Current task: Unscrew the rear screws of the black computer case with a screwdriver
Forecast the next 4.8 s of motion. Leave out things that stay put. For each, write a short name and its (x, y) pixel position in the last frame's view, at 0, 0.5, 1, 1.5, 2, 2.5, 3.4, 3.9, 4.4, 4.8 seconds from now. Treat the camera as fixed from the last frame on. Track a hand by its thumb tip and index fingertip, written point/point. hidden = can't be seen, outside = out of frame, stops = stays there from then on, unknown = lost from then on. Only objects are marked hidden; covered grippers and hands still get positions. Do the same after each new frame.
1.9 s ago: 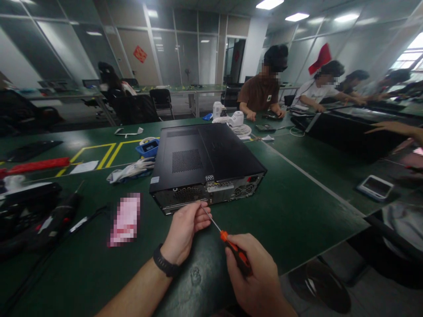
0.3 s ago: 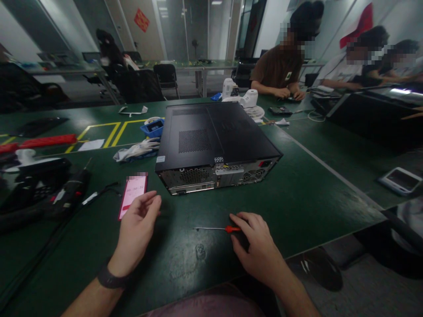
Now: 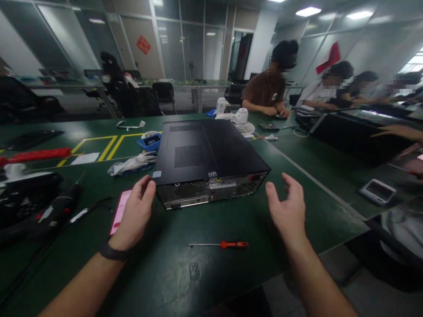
black computer case: (208, 161) (207, 163) (217, 174) (257, 166) (293, 155) (294, 149) (296, 147) (289, 151) (288, 152) (274, 160)
left hand: (154, 180)/(154, 174) (169, 170)/(170, 161) (174, 181)/(173, 172) (223, 170)/(217, 161) (260, 154)/(254, 150) (272, 148)/(261, 137) (283, 165)/(283, 152) unknown
right hand: (268, 182)/(282, 171) (262, 163)/(255, 165) (280, 178)/(269, 175) (319, 176)/(307, 176) unknown

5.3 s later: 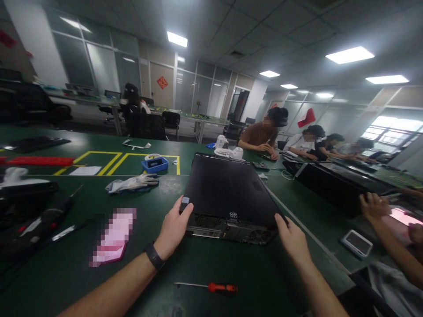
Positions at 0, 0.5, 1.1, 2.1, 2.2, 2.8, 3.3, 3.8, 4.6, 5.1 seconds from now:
black computer case: (229, 195) (204, 191) (203, 191) (199, 182) (199, 183) (198, 182) (198, 184) (199, 188) stops
left hand: (192, 203)/(191, 194) (165, 204)/(164, 194) (163, 203)/(161, 194) (160, 192)/(159, 189) (161, 192)/(159, 188) (159, 191)/(157, 183) (159, 193)/(156, 185) (157, 197)/(154, 187) (165, 194)/(158, 189) (164, 193)/(157, 186)
right hand: (277, 214)/(274, 217) (252, 203)/(249, 206) (247, 200)/(245, 205) (238, 196)/(237, 197) (238, 195)/(237, 196) (238, 193)/(235, 196) (239, 195)/(236, 197) (243, 200)/(239, 202) (250, 197)/(255, 193) (208, 189)/(211, 180)

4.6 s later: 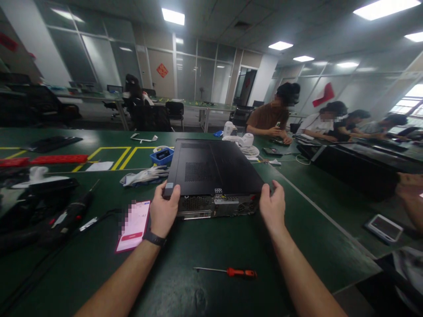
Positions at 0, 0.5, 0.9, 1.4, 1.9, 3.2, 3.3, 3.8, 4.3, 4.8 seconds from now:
left hand: (178, 185)/(170, 181) (176, 184)/(168, 178) (176, 184)/(171, 179) (175, 184)/(170, 178) (167, 185)/(166, 177) stops
right hand: (265, 184)/(271, 180) (221, 179)/(223, 169) (241, 180)/(240, 174) (258, 190)/(269, 181) (257, 189)/(257, 189) unknown

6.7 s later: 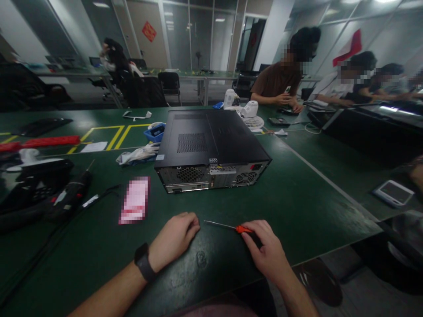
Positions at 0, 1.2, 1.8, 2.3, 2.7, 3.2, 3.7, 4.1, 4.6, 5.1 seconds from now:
orange and black screwdriver: (235, 229) (237, 203) (231, 204) (217, 205) (215, 205) (212, 204) (208, 205) stops
left hand: (199, 225)/(198, 231) (209, 169)/(210, 171) (211, 166)/(211, 171) (209, 166)/(208, 173) (210, 166)/(209, 174) (207, 168)/(212, 173) (214, 219)/(221, 231) (214, 218)/(220, 225) (209, 214)/(220, 220) (209, 213)/(218, 220)
right hand: (245, 231)/(240, 228) (241, 214)/(241, 209) (233, 210)/(232, 206) (217, 207)/(214, 211) (215, 205)/(211, 211) (210, 202)/(208, 210) (199, 201)/(211, 209) (235, 156)/(236, 164) (225, 138)/(228, 145) (224, 138)/(228, 145)

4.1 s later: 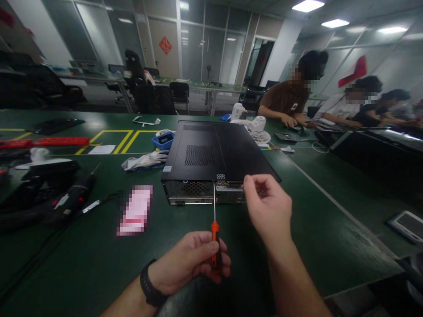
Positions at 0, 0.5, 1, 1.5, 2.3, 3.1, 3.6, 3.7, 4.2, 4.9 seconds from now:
left hand: (220, 243)/(225, 250) (214, 237)/(225, 245) (213, 236)/(223, 244) (213, 232)/(221, 239) (217, 233)/(222, 239) (213, 227)/(224, 236) (212, 227)/(224, 239) (211, 226)/(224, 237) (213, 229)/(221, 238) (211, 225)/(223, 240)
right hand: (246, 176)/(246, 184) (233, 154)/(236, 161) stops

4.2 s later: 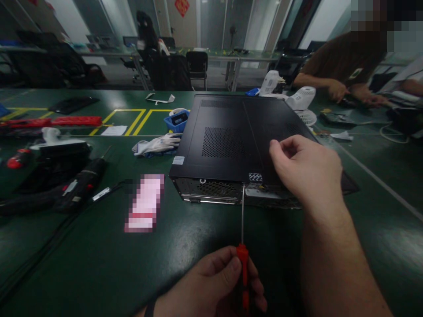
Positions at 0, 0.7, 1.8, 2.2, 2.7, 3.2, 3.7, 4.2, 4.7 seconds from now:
left hand: (242, 258)/(252, 270) (238, 252)/(256, 277) (241, 262)/(253, 275) (238, 256)/(256, 275) (241, 262)/(253, 273) (241, 263)/(253, 272) (241, 260)/(255, 276) (241, 260)/(250, 270) (243, 268)/(250, 272)

